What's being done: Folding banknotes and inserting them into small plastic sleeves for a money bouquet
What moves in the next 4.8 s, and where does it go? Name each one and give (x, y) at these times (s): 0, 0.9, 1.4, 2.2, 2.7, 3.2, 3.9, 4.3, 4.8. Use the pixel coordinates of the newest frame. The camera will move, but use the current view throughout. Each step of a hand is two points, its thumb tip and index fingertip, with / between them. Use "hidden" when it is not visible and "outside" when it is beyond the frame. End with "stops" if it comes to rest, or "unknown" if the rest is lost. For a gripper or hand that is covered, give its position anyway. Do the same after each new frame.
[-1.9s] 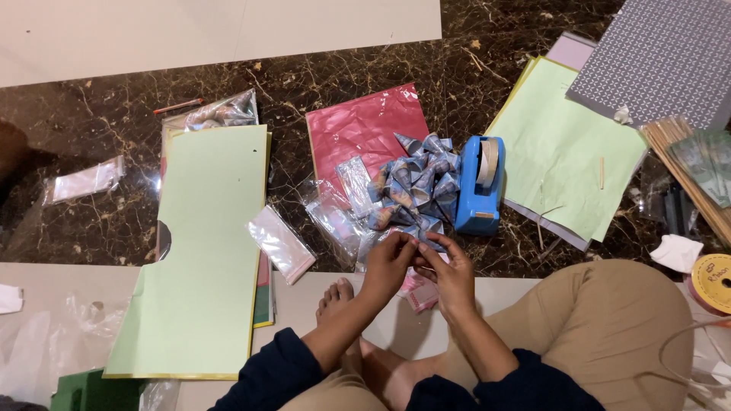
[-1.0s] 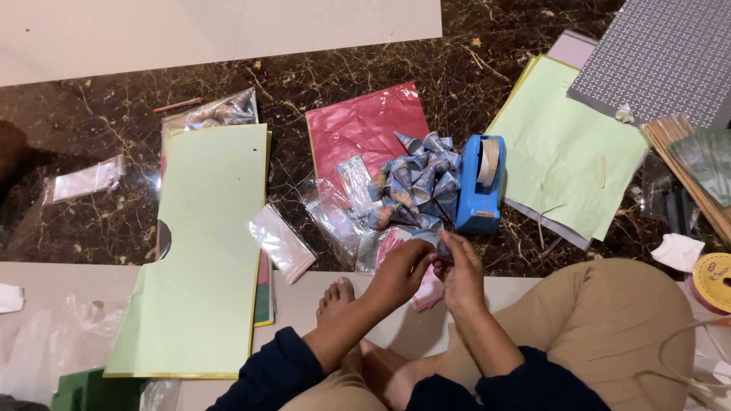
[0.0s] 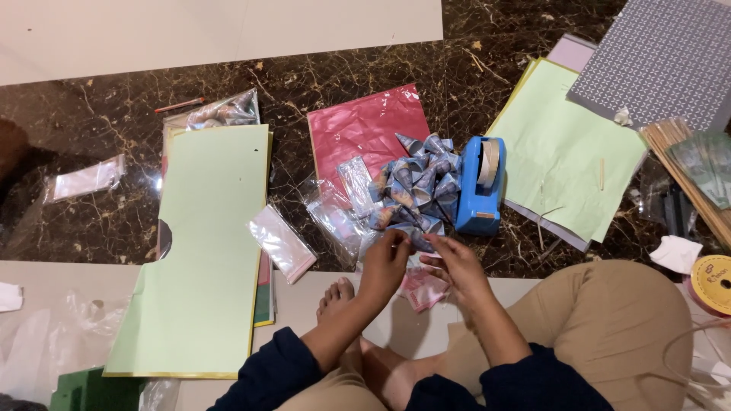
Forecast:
blue banknote cone: (419, 239) (428, 224) stops
pink banknote: (420, 284) (414, 263) (416, 257) (401, 230) (398, 225) (406, 221) (408, 229) (421, 233) (424, 235)
left hand: (406, 243)/(409, 243) (397, 236)/(390, 223) (395, 238)/(388, 225) (398, 244)/(392, 238) (385, 241)/(386, 234) (389, 232)/(392, 228) (396, 243)/(399, 235) (397, 236)/(401, 235) (417, 249)/(407, 226)
right hand: (432, 237)/(427, 237) (407, 290)/(423, 261) (432, 263)/(433, 254) (405, 283)/(406, 261) (414, 262)/(415, 260) (427, 254)/(433, 244) (433, 252)/(427, 245) (440, 252)/(436, 242) (437, 253)/(446, 230)

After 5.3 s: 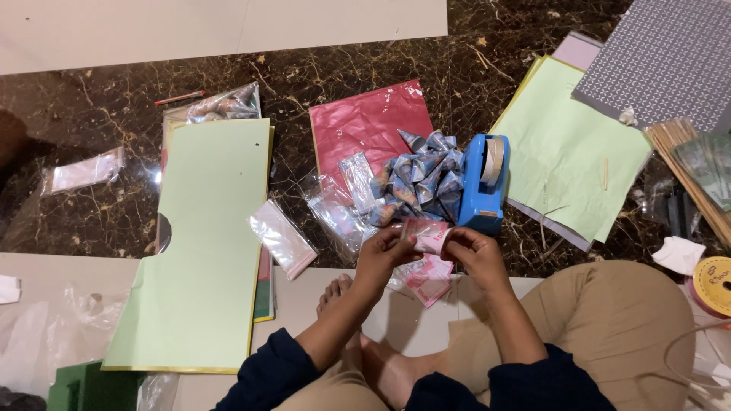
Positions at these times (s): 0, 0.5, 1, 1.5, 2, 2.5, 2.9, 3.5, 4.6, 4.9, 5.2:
left hand: (411, 238)/(409, 233) (428, 253)/(416, 234) (415, 242)/(409, 233) (413, 239)/(410, 234) (412, 240)/(409, 235) (416, 242)/(413, 236) (416, 245)/(413, 239) (434, 263)/(429, 248) (419, 255)/(436, 249) (421, 260)/(424, 258) (420, 259)/(415, 253)
right hand: (443, 246)/(443, 235) (441, 250)/(443, 243) (444, 238)/(444, 233) (441, 243)/(443, 237) (443, 243)/(444, 235) (442, 243)/(450, 223) (427, 247)/(430, 230) (431, 252)/(442, 225) (441, 264)/(440, 219) (431, 266)/(428, 228) (424, 265)/(433, 227)

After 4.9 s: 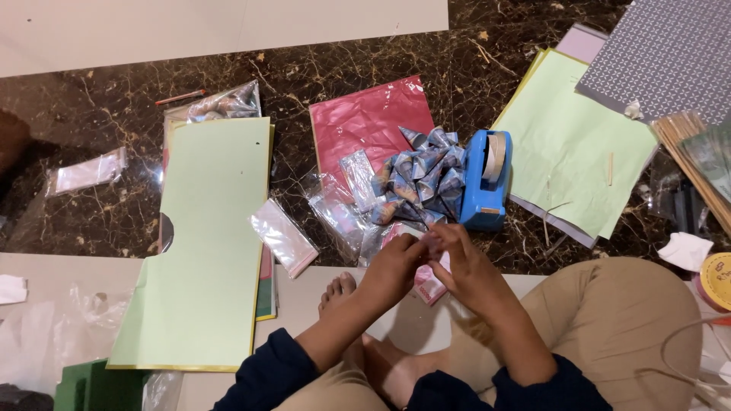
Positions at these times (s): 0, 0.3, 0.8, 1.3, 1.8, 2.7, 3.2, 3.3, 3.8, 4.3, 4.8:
pink banknote: (432, 242) (422, 237) (421, 245) (422, 248) (417, 245) (417, 244) (405, 238) (405, 238) (403, 237) (407, 240) (412, 246)
left hand: (423, 258)/(426, 256) (423, 257)/(418, 252) (423, 257)/(423, 245) (418, 262)/(425, 246) (412, 249)/(409, 236) (408, 249)/(408, 236) (400, 244)/(393, 232) (399, 245)/(393, 233) (398, 244)/(393, 240) (398, 244)/(395, 240) (406, 250)/(397, 242)
right hand: (434, 265)/(430, 226) (427, 264)/(435, 225) (429, 264)/(430, 238) (431, 265)/(428, 240) (493, 209)/(514, 204) (499, 203)/(503, 204) (495, 216)/(496, 221) (493, 219)/(497, 222) (490, 220)/(494, 221) (487, 235)/(490, 236) (455, 242)/(461, 238)

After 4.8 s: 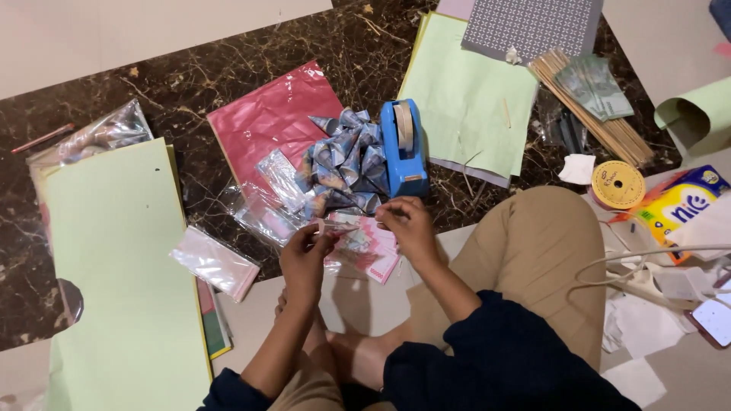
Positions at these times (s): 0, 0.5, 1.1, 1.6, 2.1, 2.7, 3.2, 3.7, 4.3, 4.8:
pink banknote: (336, 229) (341, 227) (342, 228) (342, 227) (342, 228) (345, 229) (350, 229) (346, 158) (359, 161) (359, 161)
pink banknote: (367, 253) (367, 253) (367, 253) (367, 253) (367, 253) (367, 253) (367, 253) (367, 253) (352, 241) (343, 220)
left hand: (330, 236)/(321, 231) (329, 232)/(330, 229) (335, 233)/(336, 228) (341, 232)/(339, 229) (336, 232)/(334, 230) (344, 233)/(342, 230) (346, 235)/(343, 232) (327, 228)/(312, 217) (320, 230)/(306, 220) (329, 233)/(304, 226)
right hand: (377, 213)/(382, 208) (363, 225)/(366, 220) (354, 225)/(356, 223) (351, 223)/(352, 222) (345, 231)/(347, 220) (352, 222)/(362, 204) (359, 219)/(357, 218) (367, 189)/(378, 156) (371, 256)/(374, 233) (361, 227)/(362, 218)

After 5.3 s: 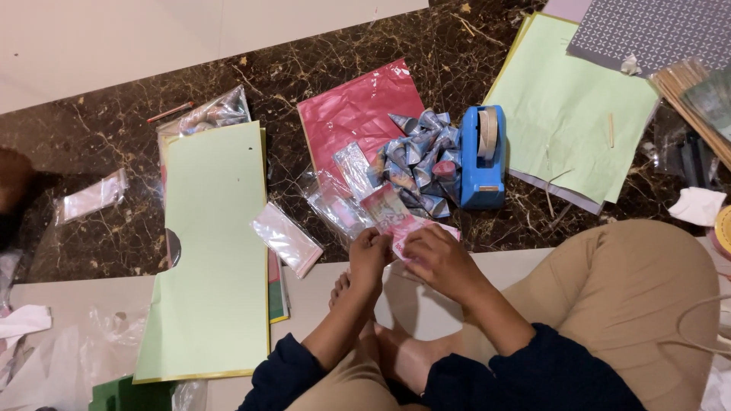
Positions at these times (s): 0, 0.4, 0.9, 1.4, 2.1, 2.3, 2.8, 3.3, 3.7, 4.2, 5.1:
pink banknote: (394, 218) (399, 221) (405, 221) (420, 227) (417, 225) (417, 227) (416, 231) (414, 228) (410, 229) (412, 227) (418, 229)
left hand: (387, 238)/(387, 235) (383, 227)/(388, 222) (383, 229)/(390, 222) (408, 242)/(404, 224) (404, 228)/(406, 230) (413, 235)/(404, 224) (413, 240)/(403, 228) (403, 231)/(394, 224) (400, 229)/(393, 223) (402, 230)/(395, 224) (407, 230)/(404, 226)
right hand: (405, 264)/(405, 254) (419, 246)/(422, 228) (428, 238)/(421, 227) (439, 231)/(435, 224) (437, 229)/(436, 224) (437, 229)/(438, 226) (434, 235)/(437, 234) (438, 226)/(439, 221) (421, 242)/(422, 233) (433, 223)/(433, 213) (435, 230)/(437, 213)

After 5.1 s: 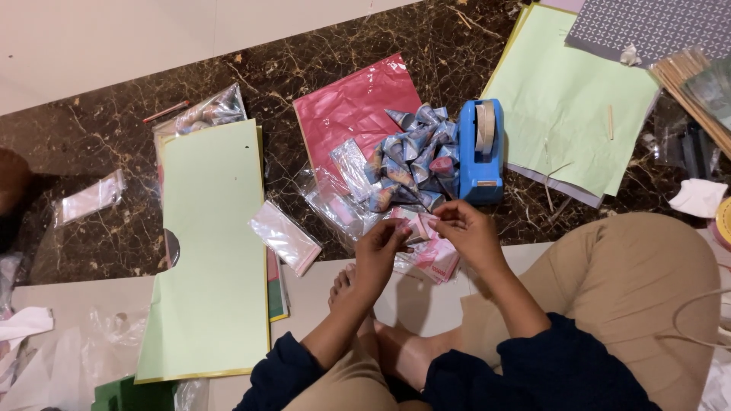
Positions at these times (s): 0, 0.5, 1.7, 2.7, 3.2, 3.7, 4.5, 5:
pink banknote: (417, 227) (412, 228) (414, 231) (426, 230) (430, 227) (430, 237) (422, 237) (431, 240)
left hand: (406, 228)/(404, 224) (403, 226)/(401, 223) (405, 228)/(402, 224) (425, 246)/(422, 221) (421, 243)/(417, 228) (421, 253)/(417, 232) (421, 248)/(416, 223) (420, 252)/(423, 231)
right hand: (434, 228)/(437, 210) (428, 236)/(426, 224) (412, 241)/(420, 220) (426, 238)/(434, 203) (432, 234)/(439, 201) (432, 246)/(424, 216) (432, 230)/(420, 220) (442, 229)/(443, 206)

